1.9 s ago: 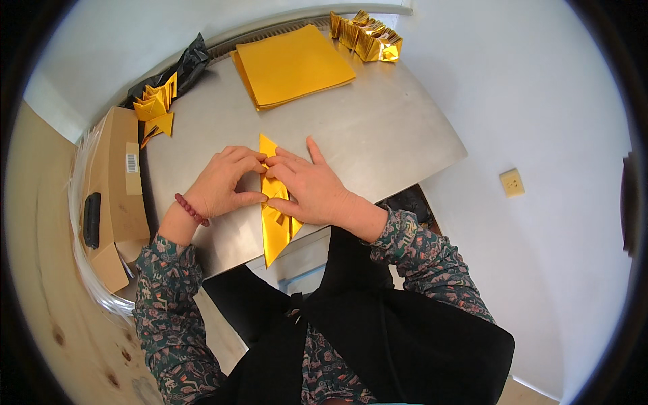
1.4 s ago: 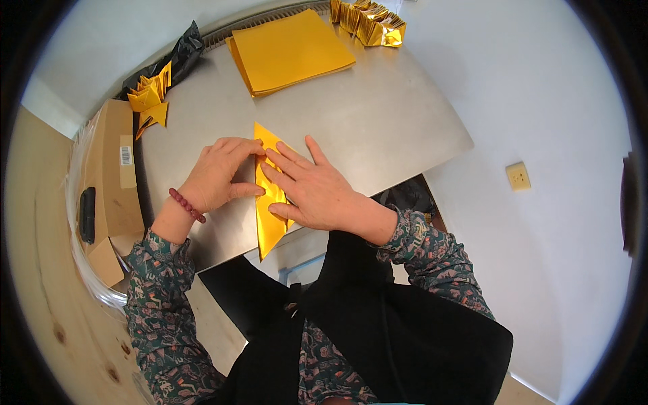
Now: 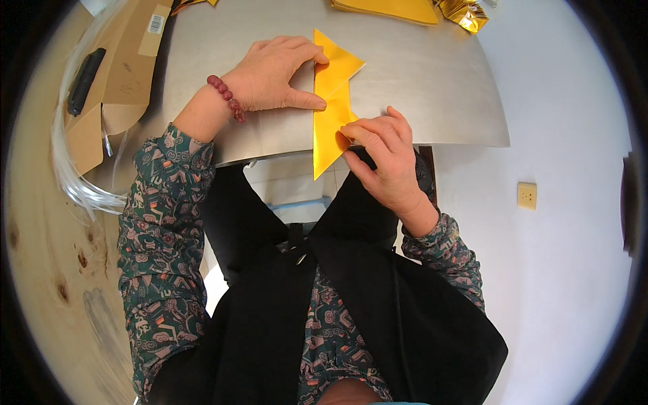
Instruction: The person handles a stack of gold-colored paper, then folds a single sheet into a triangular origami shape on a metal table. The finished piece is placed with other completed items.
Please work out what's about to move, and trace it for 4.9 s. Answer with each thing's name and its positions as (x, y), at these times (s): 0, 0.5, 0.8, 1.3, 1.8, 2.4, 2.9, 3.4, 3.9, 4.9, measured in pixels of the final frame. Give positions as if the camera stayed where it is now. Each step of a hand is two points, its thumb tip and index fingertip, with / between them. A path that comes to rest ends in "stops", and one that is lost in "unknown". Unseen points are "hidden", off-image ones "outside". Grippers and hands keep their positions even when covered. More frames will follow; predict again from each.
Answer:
folded gold foil paper: (332, 103) (335, 100) (336, 88) (338, 89) (335, 90) (330, 90) (330, 88) (329, 99) (325, 107) (288, 111)
left hand: (315, 103)/(319, 60) (316, 121)/(322, 61) (311, 122)/(326, 63) (306, 111)/(323, 66) (321, 103)/(320, 70) (312, 100)/(312, 72) (311, 97)/(313, 71) (316, 110)/(310, 84) (306, 114)/(302, 89) (278, 122)/(297, 133)
right hand: (349, 151)/(346, 130) (349, 146)/(351, 132) (347, 128)/(354, 123) (348, 117)/(360, 123) (345, 121)/(356, 122) (342, 118)/(355, 121) (334, 112)/(355, 111) (338, 129)/(343, 106) (333, 156)/(323, 139) (333, 178)/(342, 145)

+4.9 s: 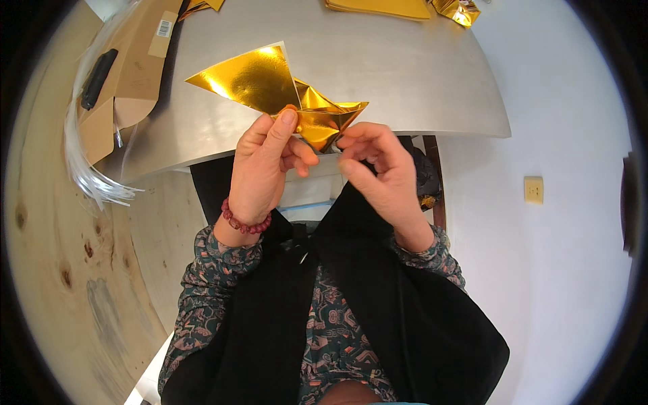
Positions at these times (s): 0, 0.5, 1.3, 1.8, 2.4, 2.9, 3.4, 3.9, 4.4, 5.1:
folded gold foil paper: (292, 101) (307, 113) (312, 116) (316, 119) (318, 120) (317, 116) (316, 120) (313, 115) (317, 123) (309, 121)
left hand: (282, 111)/(301, 123) (298, 126)/(322, 135) (299, 134)/(324, 139) (306, 135)/(324, 151) (307, 133)/(324, 147) (307, 128)/(322, 144) (309, 129)/(324, 145) (301, 124)/(319, 137) (307, 134)/(326, 142) (305, 138)/(321, 144)
right hand: (337, 167)/(345, 134) (349, 145)/(344, 129) (352, 142)/(351, 144) (361, 140)/(353, 146) (371, 130)/(352, 145) (351, 150)/(339, 149) (341, 161)/(335, 164) (328, 168)/(331, 164) (346, 160)/(350, 159) (359, 146)/(364, 133)

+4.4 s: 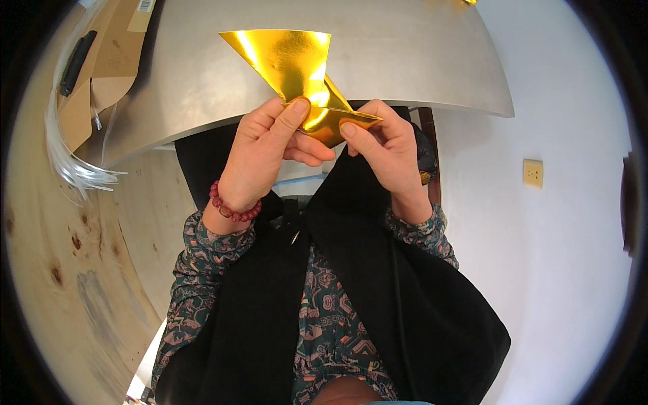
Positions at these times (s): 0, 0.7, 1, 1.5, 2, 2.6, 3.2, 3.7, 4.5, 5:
folded gold foil paper: (308, 88) (299, 86) (290, 78) (311, 65) (292, 68) (284, 73) (265, 94) stops
left hand: (296, 99)/(318, 110) (295, 105)/(312, 112) (290, 101)/(312, 108) (273, 93)/(298, 100) (275, 94)/(296, 101) (271, 103)/(294, 103) (281, 121)/(297, 117) (251, 103)/(283, 100) (266, 105)/(292, 112) (268, 109)/(292, 111)
right hand: (341, 129)/(345, 127) (355, 113)/(361, 99) (310, 120)/(313, 101) (322, 114)/(326, 108) (323, 114)/(325, 108) (315, 116)/(314, 100) (314, 118)/(311, 112) (329, 102)/(346, 50) (313, 103)/(304, 102) (306, 110)/(302, 109)

